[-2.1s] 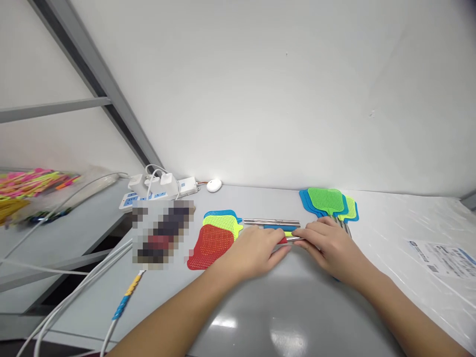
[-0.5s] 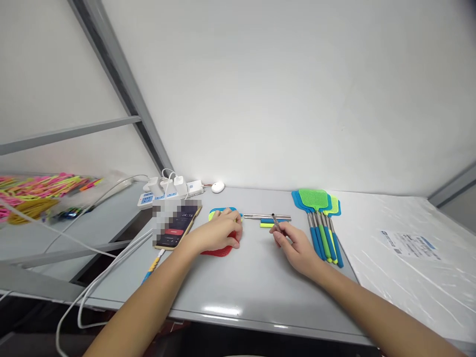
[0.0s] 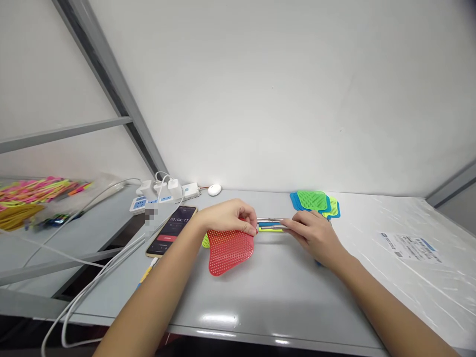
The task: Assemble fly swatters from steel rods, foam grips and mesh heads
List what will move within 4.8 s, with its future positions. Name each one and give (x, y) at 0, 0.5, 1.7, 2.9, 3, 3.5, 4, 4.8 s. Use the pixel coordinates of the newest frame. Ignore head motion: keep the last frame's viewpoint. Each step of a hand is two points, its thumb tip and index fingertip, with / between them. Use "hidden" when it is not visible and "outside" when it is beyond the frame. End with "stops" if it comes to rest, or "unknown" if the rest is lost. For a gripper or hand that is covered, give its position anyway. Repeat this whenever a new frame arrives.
red mesh swatter head: (230, 251) (235, 254) (235, 257) (235, 247) (237, 243) (243, 219) (248, 222) (250, 223)
telescopic steel rod: (272, 229) (273, 233) (272, 237) (271, 237) (272, 236) (276, 219) (279, 230) (280, 234)
left hand: (256, 234)/(253, 233) (259, 238)/(257, 238) (260, 243)/(258, 240) (260, 225)/(260, 224) (255, 209)/(254, 212) (246, 204)/(252, 208) (256, 213)/(256, 215) (259, 218)/(258, 219)
right hand: (288, 228)/(281, 225) (290, 226)/(282, 227) (295, 229)/(282, 231) (288, 236)/(283, 235) (288, 233)/(283, 232) (296, 222)/(290, 218) (288, 234)/(290, 238) (288, 237)/(299, 250)

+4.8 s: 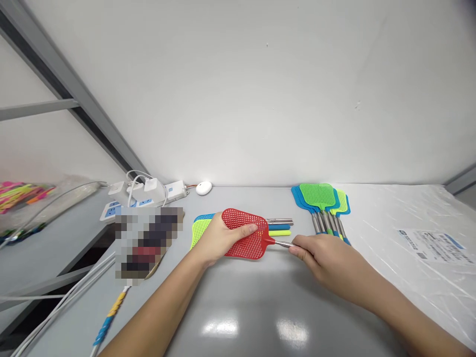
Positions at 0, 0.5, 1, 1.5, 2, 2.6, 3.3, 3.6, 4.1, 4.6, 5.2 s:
red mesh swatter head: (245, 235) (237, 227) (232, 198) (230, 198) (283, 177) (253, 201) (202, 178) (209, 170) (188, 175) (87, 160) (75, 211)
telescopic steel rod: (284, 244) (279, 234) (273, 220) (268, 233) (299, 222) (282, 246) (257, 228) (265, 224) (268, 232) (236, 218) (253, 224)
red foam grip: hidden (296, 237) (297, 235) (299, 261) (321, 272) (321, 296) (344, 312) hidden hidden hidden (373, 242)
left hand: (257, 226)/(256, 226) (244, 215)/(245, 216) (215, 203)/(245, 202) (253, 212)/(261, 215) (294, 195)/(307, 209) (272, 221)/(288, 236) (225, 191)/(235, 200) (270, 218)/(277, 232) (271, 222)/(263, 246) (183, 182)/(186, 208) (239, 212)/(248, 235)
right hand: (295, 248)/(308, 264) (293, 240)/(294, 244) (292, 236)/(290, 234) (286, 240)/(285, 265) (299, 218)/(295, 235) (278, 237)/(290, 262) (279, 251)/(301, 267) (282, 247)/(295, 261) (283, 247)/(297, 264) (299, 249)/(303, 257) (295, 233)/(294, 230)

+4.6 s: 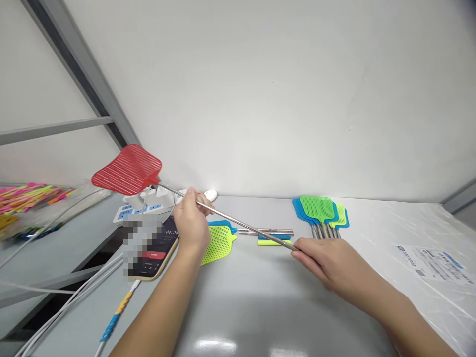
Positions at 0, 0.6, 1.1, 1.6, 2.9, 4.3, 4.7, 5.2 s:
red mesh swatter head: (129, 170) (111, 210) (92, 202) (140, 204) (72, 276) (41, 269) (65, 271) (113, 298)
telescopic steel rod: (242, 224) (257, 231) (257, 232) (267, 224) (300, 273) (257, 271) (269, 271) (308, 288)
red foam grip: hidden (367, 253) (366, 253) (378, 242) outside (465, 323) outside outside
left hand: (197, 190)/(199, 213) (244, 219)/(251, 241) (244, 215)/(248, 240) (222, 204)/(233, 220) (192, 237)/(191, 265) (239, 244)/(236, 273) (246, 244)/(245, 271) (216, 260)/(218, 281)
right hand: (298, 256)/(302, 264) (295, 241)/(294, 239) (294, 241)/(295, 244) (302, 232)/(304, 234) (385, 278)/(396, 287) (348, 277)/(360, 294) (374, 282)/(381, 296) (355, 289)/(357, 289)

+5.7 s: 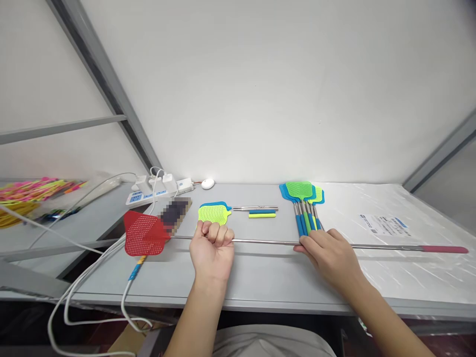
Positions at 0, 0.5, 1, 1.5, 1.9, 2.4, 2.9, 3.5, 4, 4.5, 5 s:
red mesh swatter head: (146, 234) (149, 256) (159, 258) (194, 251) (194, 263) (161, 250) (121, 243) (169, 243) (169, 232) (198, 215) (240, 176)
telescopic steel rod: (290, 243) (295, 246) (300, 250) (312, 257) (311, 255) (290, 265) (263, 245) (266, 246) (234, 241) (243, 248) (266, 208)
red foam grip: (445, 249) (411, 241) hidden hidden hidden (400, 286) hidden hidden (278, 249) (275, 270) (286, 234)
left hand: (207, 221)/(207, 235) (166, 246)/(185, 246) (175, 254)/(186, 244) (205, 248)/(211, 234) (211, 254)/(225, 252) (178, 247)/(194, 248) (137, 239)/(155, 238) (191, 239)/(211, 240) (191, 231)/(210, 232) (216, 228)/(239, 236) (257, 183)/(268, 199)
right hand: (297, 246)/(307, 253) (311, 248)/(313, 246) (312, 251)/(317, 249) (300, 256)/(306, 255) (289, 261)/(312, 264) (283, 265)/(294, 268) (328, 254)/(341, 252) (305, 257)/(328, 257) (277, 256)/(288, 260) (267, 255)/(274, 284) (285, 222)/(278, 241)

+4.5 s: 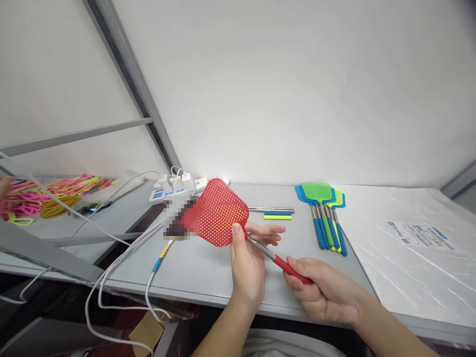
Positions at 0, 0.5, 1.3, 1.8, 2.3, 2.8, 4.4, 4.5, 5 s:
red mesh swatter head: (216, 212) (257, 174) (323, 179) (321, 184) (323, 189) stops
telescopic steel rod: (261, 247) (285, 207) (332, 196) (328, 202) stops
red foam grip: (295, 273) (306, 236) (340, 221) (335, 227) (336, 232) stops
telescopic steel rod: (272, 210) (272, 210) (272, 210) (272, 210) (272, 210) (272, 210) hidden (330, 195) (317, 205)
yellow-green foam grip: (277, 217) (277, 217) (277, 217) (277, 217) (277, 217) (277, 217) (277, 219) (277, 221) (262, 221)
left hand: (235, 225)/(258, 235) (275, 182)/(287, 199) (316, 222)/(313, 230) (319, 227)/(321, 226) (331, 236)/(328, 217) (324, 233)/(316, 220) (269, 222)/(263, 221) (270, 224)/(264, 223) (268, 214)/(270, 210)
right hand: (286, 256)/(293, 287) (305, 224)/(298, 242) (334, 206)/(331, 200) (331, 210)/(329, 205) (330, 212)/(326, 209) (329, 212)/(331, 209) unknown

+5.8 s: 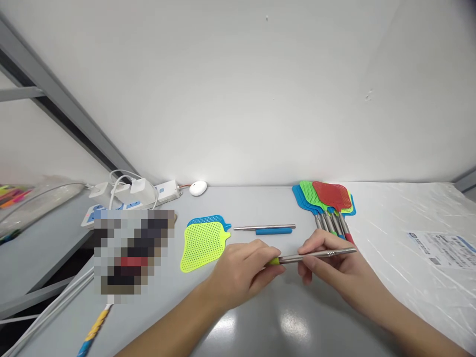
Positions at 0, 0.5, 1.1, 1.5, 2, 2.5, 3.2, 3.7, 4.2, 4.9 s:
telescopic steel rod: (314, 256) (300, 259) (299, 254) (332, 223) (314, 240) (261, 262) (286, 268) (286, 271) (288, 269) (279, 267)
yellow-green foam grip: (271, 261) (252, 264) (266, 266) (315, 266) (302, 272) (284, 270) (311, 268) (310, 270) (306, 264) hidden
yellow-green mesh swatter head: (203, 245) (203, 245) (203, 245) (203, 245) (202, 250) (206, 257) (230, 281) (234, 303) (237, 305) (228, 295)
left hand: (275, 269)/(280, 260) (210, 213)/(252, 222) (249, 230)/(273, 243) (276, 265)/(274, 272) (223, 237)/(220, 225) (228, 257)/(223, 236) (257, 296)/(254, 257) (266, 302)/(253, 267) (270, 302)/(262, 280) (266, 284)/(259, 284)
right hand: (304, 257)/(301, 258) (297, 258)/(297, 265) (286, 256)/(287, 261) (327, 229)/(318, 242) (305, 252)/(297, 257) (277, 275)/(274, 276) (300, 274)/(296, 276) (302, 277)/(293, 279) (303, 273)/(294, 274) (312, 266)/(291, 263)

